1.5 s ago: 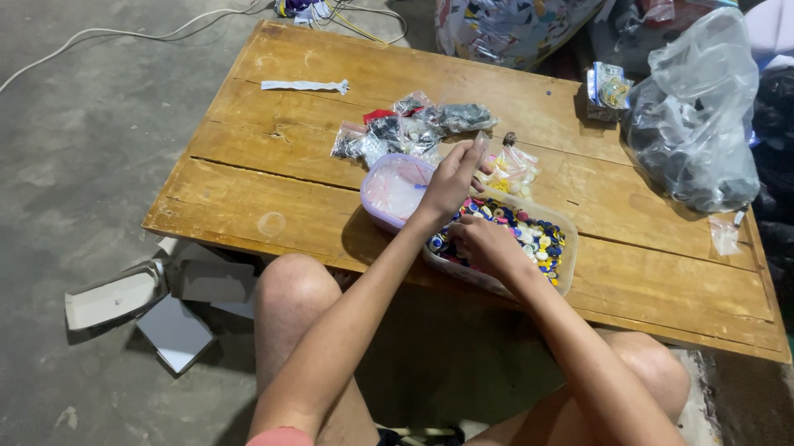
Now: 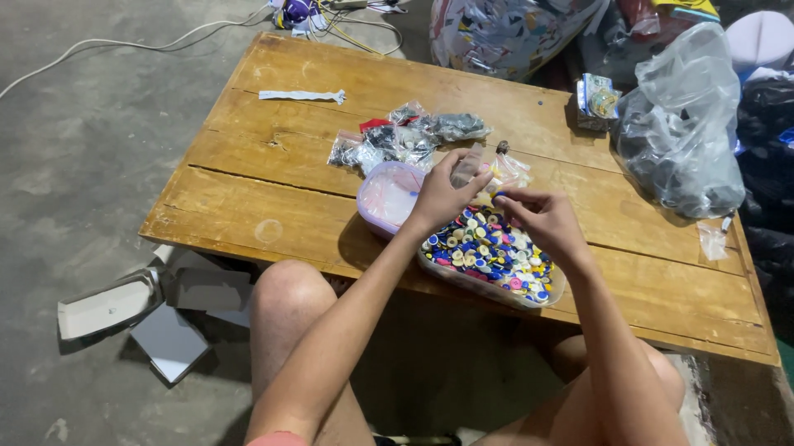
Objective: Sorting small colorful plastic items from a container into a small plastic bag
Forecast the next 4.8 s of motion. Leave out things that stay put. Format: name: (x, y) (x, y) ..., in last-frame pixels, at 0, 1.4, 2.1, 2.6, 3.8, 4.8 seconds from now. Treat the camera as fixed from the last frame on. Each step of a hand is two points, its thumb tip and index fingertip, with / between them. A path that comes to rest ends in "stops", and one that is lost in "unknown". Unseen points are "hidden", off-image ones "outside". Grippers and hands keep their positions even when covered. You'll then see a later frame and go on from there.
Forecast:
small clear zip bag: (466, 170) (486, 189) (483, 193) (467, 175) (458, 178) (463, 181)
blue plastic button: (499, 197) (515, 181) hidden hidden hidden hidden
left hand: (492, 175)/(480, 154) (517, 201)/(508, 186) (514, 210)/(506, 181) (462, 143)/(475, 167) (478, 162)/(465, 168) (486, 164)/(473, 167)
right hand: (495, 204)/(493, 193) (513, 188)/(513, 172) (520, 198)/(509, 174) (501, 235)/(493, 227) (500, 273)/(491, 267) (488, 283)/(474, 272)

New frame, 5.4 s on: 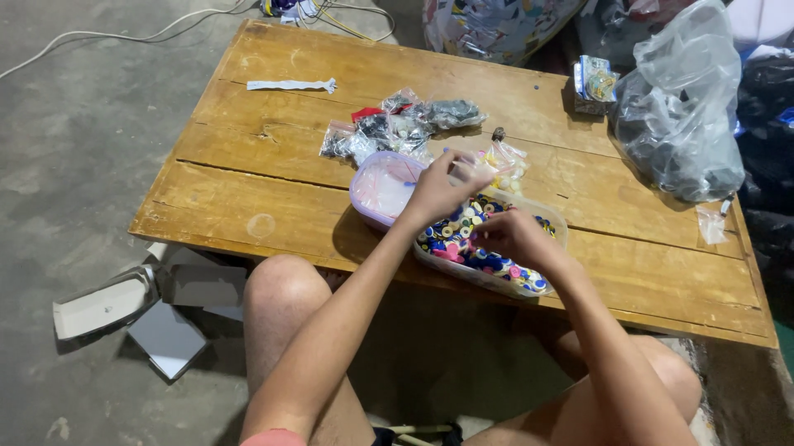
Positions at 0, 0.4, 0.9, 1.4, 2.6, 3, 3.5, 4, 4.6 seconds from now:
small clear zip bag: (465, 172) (469, 180) (467, 173) (475, 180) (487, 182) (489, 178) (490, 182) (486, 188) (486, 190)
blue plastic button: hidden hidden (496, 187) (511, 175) hidden hidden hidden hidden hidden
left hand: (493, 179)/(476, 162) (495, 199)/(482, 173) (489, 189)/(491, 161) (493, 196)/(484, 176) (492, 208)/(487, 172) (494, 201)/(488, 185) (489, 205)/(490, 176) (493, 206)/(502, 160) (500, 200)/(502, 163)
right hand: (477, 246)/(469, 236) (483, 207)/(481, 196) (494, 190)/(491, 185) (512, 180)/(510, 173) (510, 176)/(517, 155) (520, 171)/(531, 152) (522, 169)/(534, 152) (496, 179)/(508, 161) (496, 181)/(508, 156)

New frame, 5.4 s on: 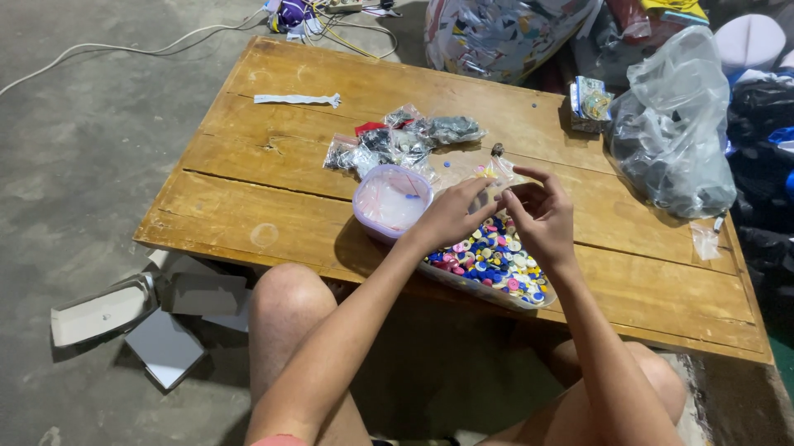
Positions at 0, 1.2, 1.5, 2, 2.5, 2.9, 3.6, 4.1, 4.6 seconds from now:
small clear zip bag: (486, 197) (476, 184) (477, 186) (476, 184) (474, 182) (467, 175) (459, 168) stops
left hand: (502, 205)/(501, 183) (494, 175)/(490, 172) (493, 178)/(492, 180) (492, 177)/(491, 175) (491, 174)/(490, 175) (485, 158)/(481, 160) (469, 147)/(474, 159) (472, 150)/(477, 159) (474, 151)/(478, 165)
right hand: (504, 195)/(515, 165) (479, 244)/(489, 224) (473, 258)/(486, 225) (480, 261)/(489, 232) (484, 258)/(487, 233) (484, 248)/(487, 233) (474, 233)/(469, 218) (445, 246)/(451, 235) (440, 245)/(447, 238)

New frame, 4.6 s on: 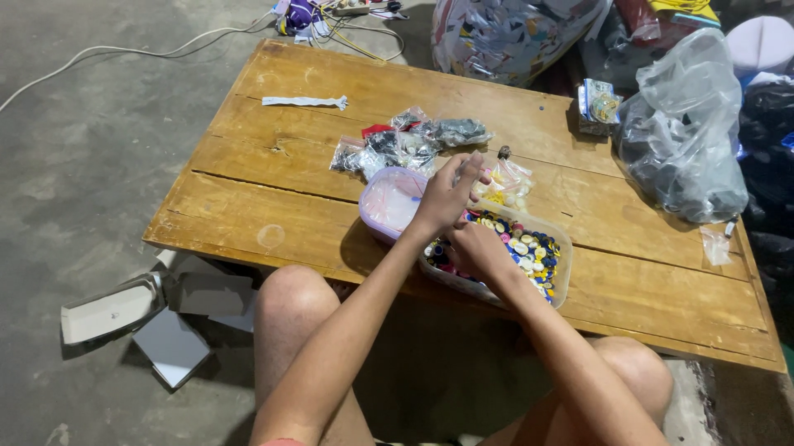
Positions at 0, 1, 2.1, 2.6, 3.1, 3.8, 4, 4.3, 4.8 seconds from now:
small clear zip bag: (468, 173) (473, 182) (473, 185) (475, 190) (475, 187) (477, 190) (477, 190) (478, 192) (486, 205)
blue plastic button: hidden (503, 196) (509, 199) (501, 207) (501, 209) (501, 213) (502, 213) (511, 208) (512, 204)
left hand: (482, 155)/(486, 168) (497, 193)/(485, 166) (499, 194)/(492, 167) (494, 198)/(492, 176) (498, 197)/(493, 175) (503, 202)/(498, 175) (502, 203)/(498, 176) (502, 203)/(497, 176) (514, 208)/(498, 204)
right hand: (447, 248)/(453, 241) (493, 200)/(501, 198) (499, 201)/(498, 195) (494, 208)/(491, 199) (495, 202)/(492, 199) (504, 195)/(495, 202) (503, 196)/(496, 204) (510, 198)/(504, 205) (514, 194)/(506, 201)

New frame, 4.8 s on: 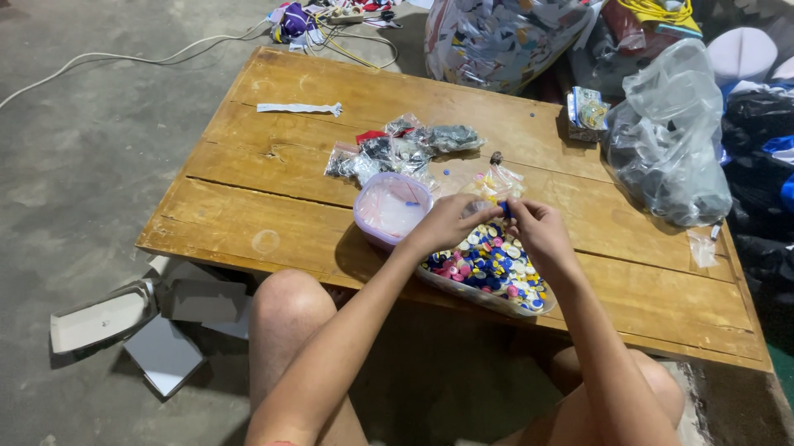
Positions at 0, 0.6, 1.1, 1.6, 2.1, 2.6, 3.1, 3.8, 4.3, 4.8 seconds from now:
small clear zip bag: (478, 209) (476, 220) (477, 217) (478, 212) (479, 208) (480, 206) (479, 202) (462, 189) (455, 189) (452, 187)
left hand: (505, 212)/(490, 208) (488, 235)/(479, 213) (493, 235)/(481, 210) (492, 232)/(485, 209) (492, 225)/(481, 206) (498, 228)/(491, 196) (498, 222)/(490, 197) (479, 173)/(468, 161) (451, 156)/(472, 168) (459, 156)/(468, 165)
right hand: (506, 198)/(498, 205) (489, 212)/(484, 211) (491, 219)/(482, 196) (493, 206)/(486, 189) (491, 207)/(498, 184) (494, 209)/(502, 179) (491, 210)/(500, 182) (471, 261)/(494, 242) (483, 251)/(484, 237) (484, 243)/(480, 231)

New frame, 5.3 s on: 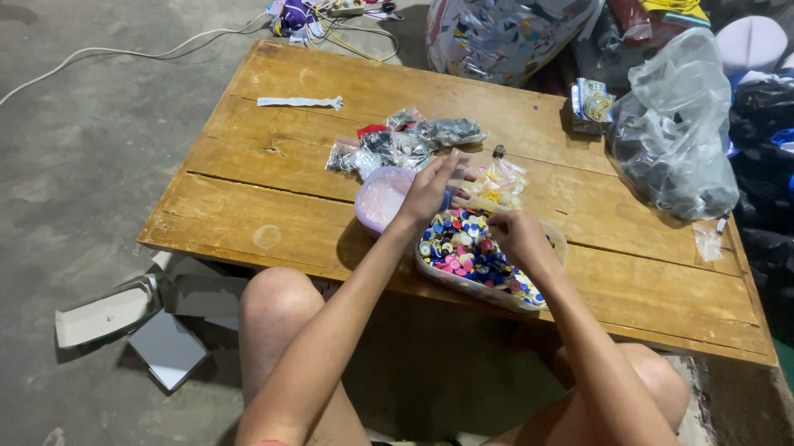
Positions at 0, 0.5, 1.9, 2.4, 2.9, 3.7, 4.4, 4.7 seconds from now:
small clear zip bag: (453, 182) (457, 181) (457, 181) (458, 182) (466, 186) (464, 183) (468, 190) (477, 189)
left hand: (457, 150)/(467, 160) (462, 148)/(475, 159) (463, 150)/(474, 162) (475, 162)/(474, 169) (490, 188)/(484, 174) (491, 188)/(482, 170) (486, 167)/(492, 185) (500, 190)/(494, 190)
right hand: (492, 231)/(483, 223) (479, 228)/(474, 221) (466, 236)/(464, 233) (472, 226)/(472, 216) (496, 189)/(504, 179) (493, 191)/(499, 184) (508, 180)/(513, 174) (501, 187)/(507, 178)

